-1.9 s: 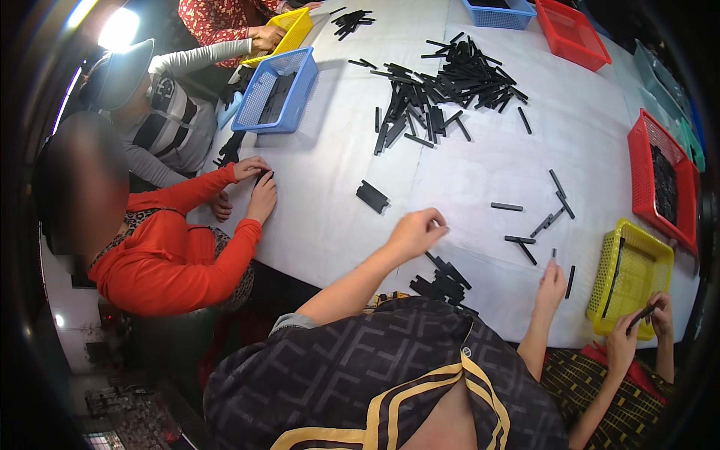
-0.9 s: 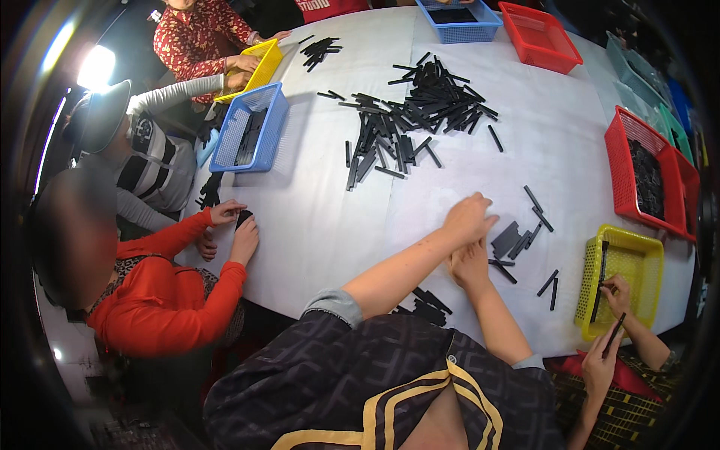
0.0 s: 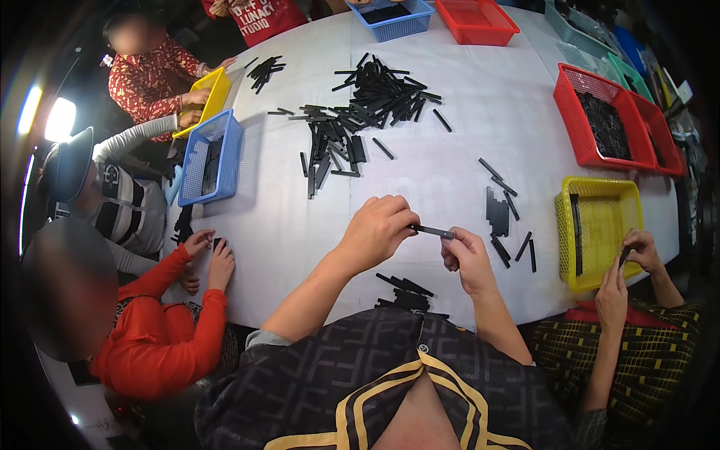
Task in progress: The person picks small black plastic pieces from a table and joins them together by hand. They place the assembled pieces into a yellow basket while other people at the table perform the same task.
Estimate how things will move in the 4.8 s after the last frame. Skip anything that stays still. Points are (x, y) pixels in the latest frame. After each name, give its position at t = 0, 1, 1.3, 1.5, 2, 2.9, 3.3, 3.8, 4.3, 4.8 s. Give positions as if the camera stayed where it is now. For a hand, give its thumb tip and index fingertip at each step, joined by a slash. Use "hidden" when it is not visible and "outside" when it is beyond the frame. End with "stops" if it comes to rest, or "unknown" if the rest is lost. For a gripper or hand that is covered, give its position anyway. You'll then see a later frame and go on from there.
black plastic stick: (432, 231) (425, 263) (428, 277) (427, 268) (424, 262) (424, 261) (422, 253) (488, 222) (478, 224) (478, 224)
black plastic stick: (384, 148) (384, 148) (384, 148) (384, 148) (384, 148) (384, 148) (384, 148) (384, 148) (379, 163) (451, 256)
left hand: (413, 231)/(413, 224) (426, 244)/(434, 258) (411, 232)/(428, 256) (425, 246)/(435, 252) (412, 245)/(430, 238) (411, 229)/(419, 245) (418, 226)/(422, 242) (385, 171)/(379, 155) (383, 174)/(374, 170) (437, 257)/(431, 240)
right hand: (446, 235)/(445, 247) (440, 269)/(436, 288) (437, 275)/(433, 295) (438, 273)/(433, 289) (439, 276)/(428, 290) (445, 266)/(429, 284) (441, 254)/(428, 276) (486, 228)/(479, 237) (476, 225)/(477, 221) (442, 243)/(432, 253)

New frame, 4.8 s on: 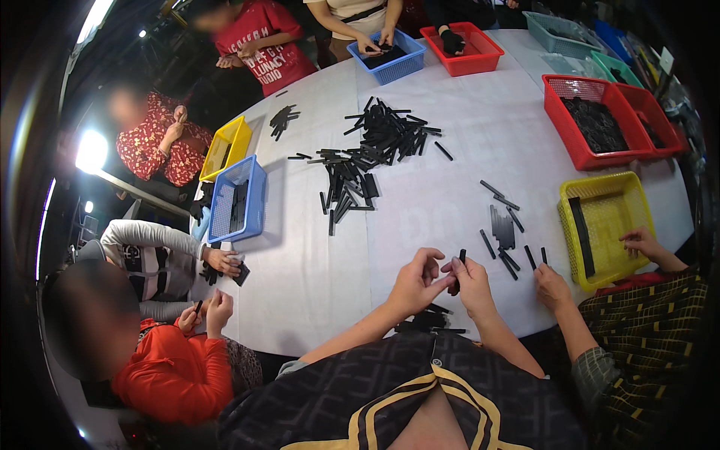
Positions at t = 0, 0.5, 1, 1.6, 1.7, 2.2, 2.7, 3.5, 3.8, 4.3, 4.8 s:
black plastic stick: (459, 270) (439, 276) (438, 275) (438, 276) (435, 277) (425, 272) (438, 279) (478, 248) (469, 260) stops
black plastic stick: hidden hidden hidden hidden hidden hidden hidden hidden hidden (367, 266) (414, 266)
left hand: (448, 273)/(441, 258) (438, 256)/(434, 260) (428, 248)/(432, 257) (421, 244)/(431, 262) (425, 248)/(430, 263) (407, 238)/(411, 252) (434, 257)/(434, 270) (379, 191)/(359, 184) (375, 209)/(362, 199) (372, 264)/(362, 257) (425, 276)/(421, 274)
right hand: (452, 261)/(445, 272) (441, 285)/(438, 303) (446, 278)/(445, 301) (445, 276)/(444, 299) (443, 277)/(442, 300) (447, 276)/(439, 295) (442, 281)/(444, 296) (484, 257)/(483, 261) (479, 260)/(483, 255) (473, 269)/(479, 259) (423, 285)/(420, 292)

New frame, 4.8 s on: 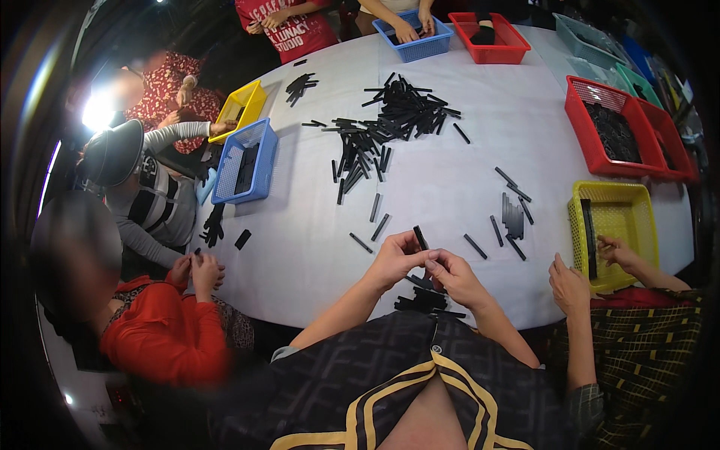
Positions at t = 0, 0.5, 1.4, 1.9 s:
black plastic stick: (422, 241) (435, 253) stops
left hand: (433, 252)/(429, 250) (422, 215)/(419, 237) (420, 216)/(414, 240) (429, 219)/(425, 244)
right hand: (430, 261)/(425, 269) (445, 261)/(444, 281) (448, 256)/(443, 277) (449, 255)/(439, 273)

